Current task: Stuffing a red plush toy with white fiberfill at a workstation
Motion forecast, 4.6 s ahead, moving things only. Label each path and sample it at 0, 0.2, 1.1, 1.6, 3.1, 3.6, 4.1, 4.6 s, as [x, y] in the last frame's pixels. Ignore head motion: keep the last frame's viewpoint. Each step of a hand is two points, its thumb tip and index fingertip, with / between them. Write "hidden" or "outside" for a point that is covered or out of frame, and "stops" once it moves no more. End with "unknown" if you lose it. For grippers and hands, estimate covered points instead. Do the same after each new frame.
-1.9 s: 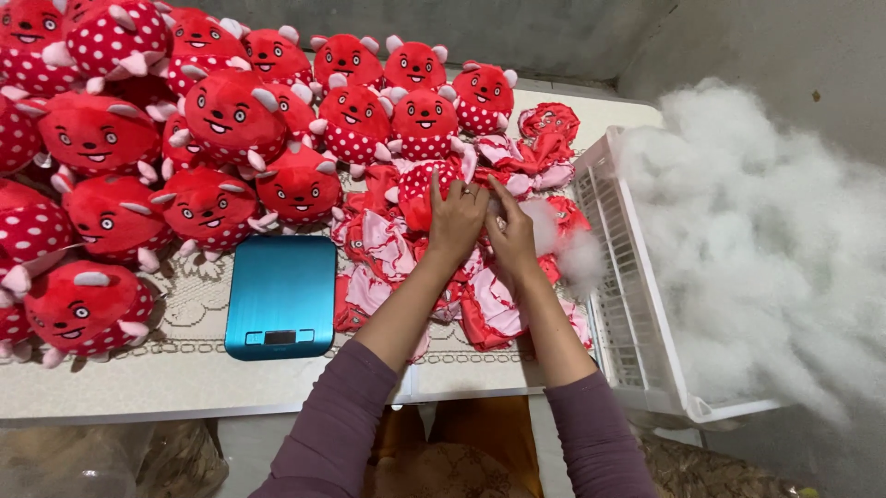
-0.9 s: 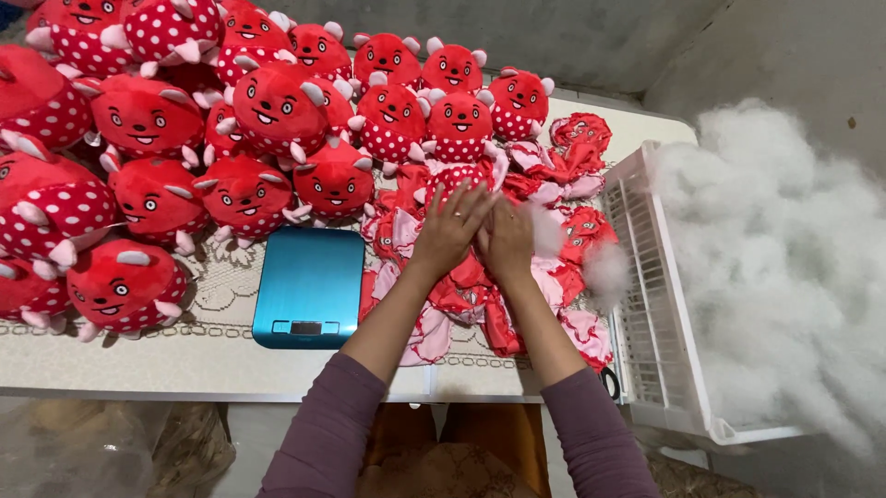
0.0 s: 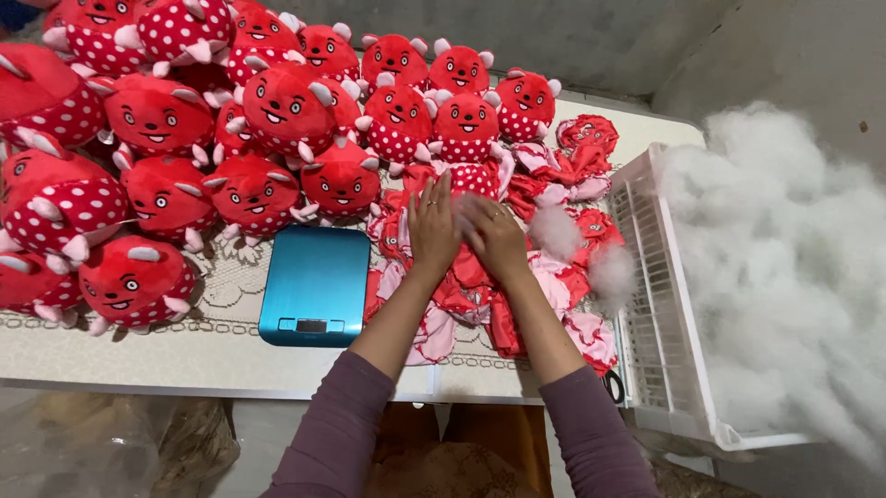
left hand: [456, 214]/[452, 171] [453, 210]/[454, 181] [460, 212]/[457, 182] [460, 212]/[455, 182] [459, 230]/[472, 190] [459, 232]/[469, 193] [457, 230]/[464, 192] [451, 235]/[460, 201]
right hand: [468, 224]/[461, 205] [474, 219]/[475, 208] [467, 214]/[476, 173] [468, 209]/[470, 196] [468, 200]/[474, 150] [479, 199]/[467, 148] [476, 212]/[463, 157] [475, 205]/[465, 168]

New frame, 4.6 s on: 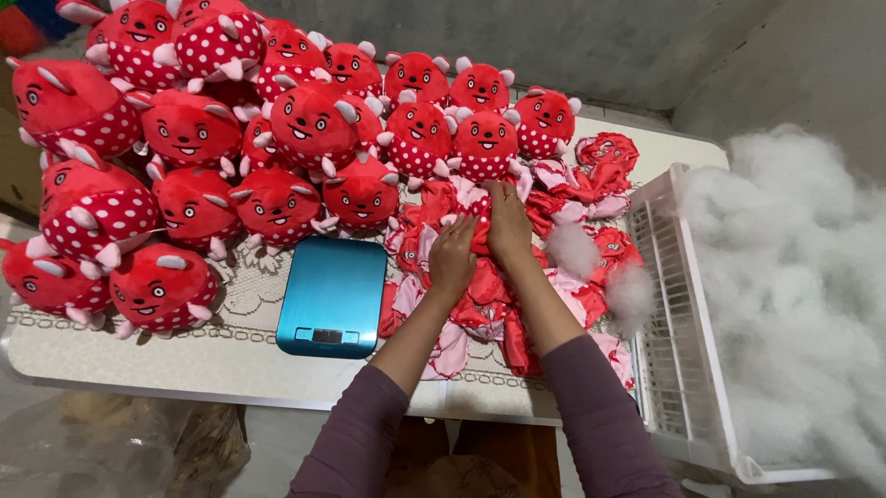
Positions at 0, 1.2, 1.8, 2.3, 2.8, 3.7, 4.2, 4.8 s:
left hand: [467, 251]/[477, 217] [465, 248]/[476, 224] [468, 234]/[479, 210] [469, 247]/[474, 217] [476, 242]/[476, 235] [470, 234]/[478, 218] stops
right hand: [491, 222]/[483, 185] [491, 213]/[481, 189] [493, 240]/[492, 208] [500, 241]/[491, 219] [499, 243]/[489, 215] [492, 228]/[480, 215] [494, 245]/[484, 209] [495, 235]/[484, 217]

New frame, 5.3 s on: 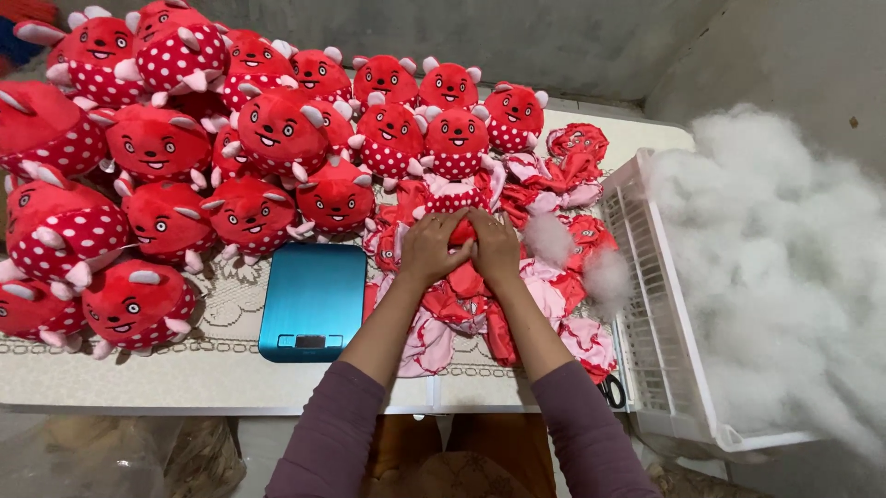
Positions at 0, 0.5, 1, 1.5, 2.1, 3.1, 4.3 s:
white fiberfill clump: [548, 238] [539, 230] [544, 235] [549, 239] [535, 237] [471, 225] [466, 232]
left hand: [473, 238]/[466, 210] [522, 240]/[533, 217] [534, 225]/[536, 215] [538, 233]/[535, 233] [536, 242]/[525, 227] [471, 238]/[458, 216] [464, 234]/[461, 193]
right hand: [476, 240]/[467, 212] [546, 244]/[551, 214] [538, 234]/[540, 201] [566, 234]/[565, 232] [542, 244]/[553, 233] [474, 217]/[481, 189] [480, 226]/[476, 193]

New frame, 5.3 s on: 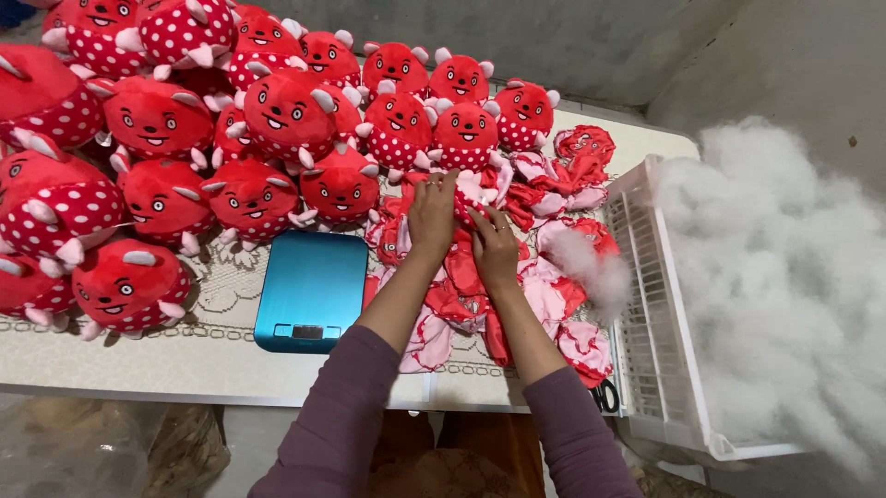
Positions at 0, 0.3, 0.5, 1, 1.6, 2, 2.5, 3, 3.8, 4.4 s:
left hand: [443, 201]/[455, 170] [462, 212]/[471, 174] [469, 230]/[473, 191] [462, 221]/[458, 183] [461, 231]/[473, 206] [456, 230]/[463, 190] [455, 231]/[462, 196] [458, 229]/[468, 202] [467, 230]/[464, 220] [474, 234]/[465, 214]
right hand: [475, 226]/[468, 209] [483, 220]/[489, 195] [484, 218]/[490, 194] [470, 219]/[486, 192] [475, 199]/[475, 167] [482, 203]/[471, 165] [471, 214]/[453, 174] [477, 216]/[462, 163] [476, 217]/[465, 172] [484, 206]/[465, 167]

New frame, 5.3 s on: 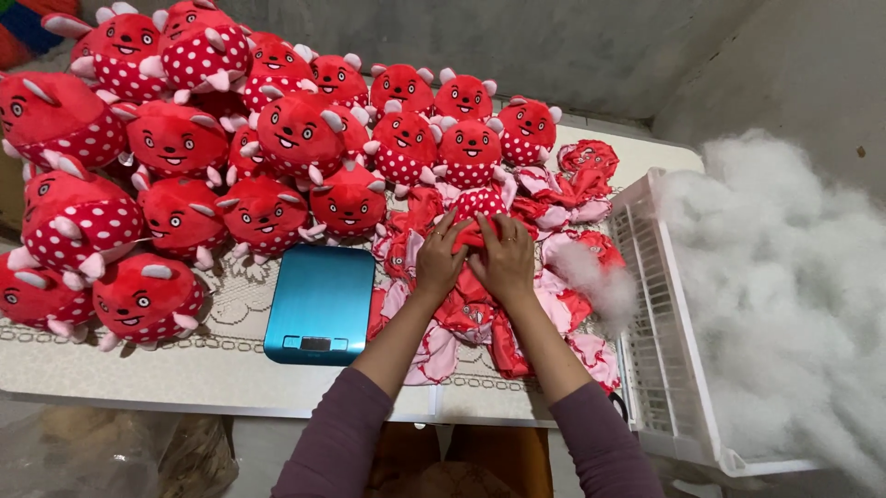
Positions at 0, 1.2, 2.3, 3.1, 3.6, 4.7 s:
right hand: [480, 252]/[480, 215] [474, 241]/[473, 220] [494, 238]/[488, 242] [484, 237]/[474, 224] [493, 241]/[485, 241] [484, 247]/[474, 227]

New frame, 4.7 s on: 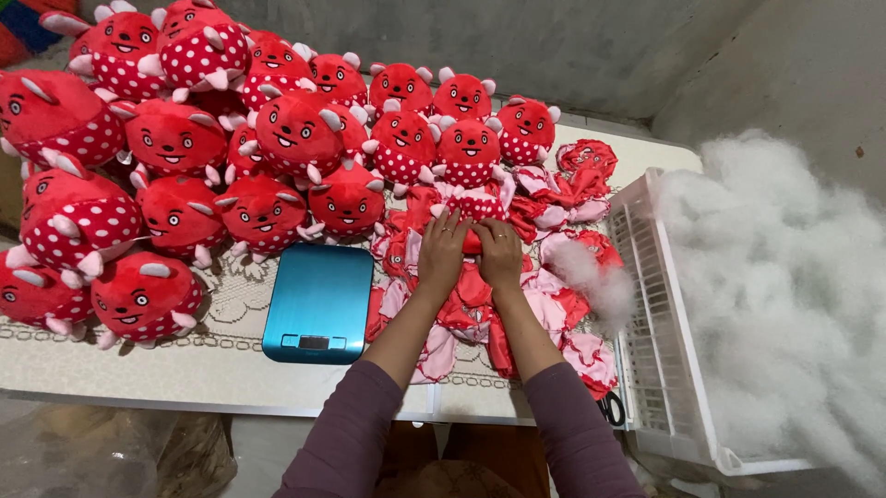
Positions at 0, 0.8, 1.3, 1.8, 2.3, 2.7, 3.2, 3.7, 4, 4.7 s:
white fiberfill clump: [609, 292] [609, 292] [609, 292] [609, 292] [609, 292] [609, 292] [609, 292] [615, 295] [620, 299] [624, 305]
left hand: [458, 254]/[468, 220] [458, 250]/[470, 229] [457, 235]/[464, 230] [465, 231]/[472, 207] [459, 241]/[471, 215] [460, 244]/[475, 221] [527, 251]/[527, 213] [558, 266]/[574, 240] [565, 261]/[566, 256] [538, 246]/[538, 241]
right hand: [484, 244]/[473, 224] [482, 239]/[470, 216] [476, 232]/[469, 225] [486, 230]/[475, 204] [486, 243]/[477, 213] [493, 239]/[479, 215] [539, 253]/[548, 215] [572, 275]/[576, 249] [578, 261]/[580, 240] [578, 254]/[582, 251]

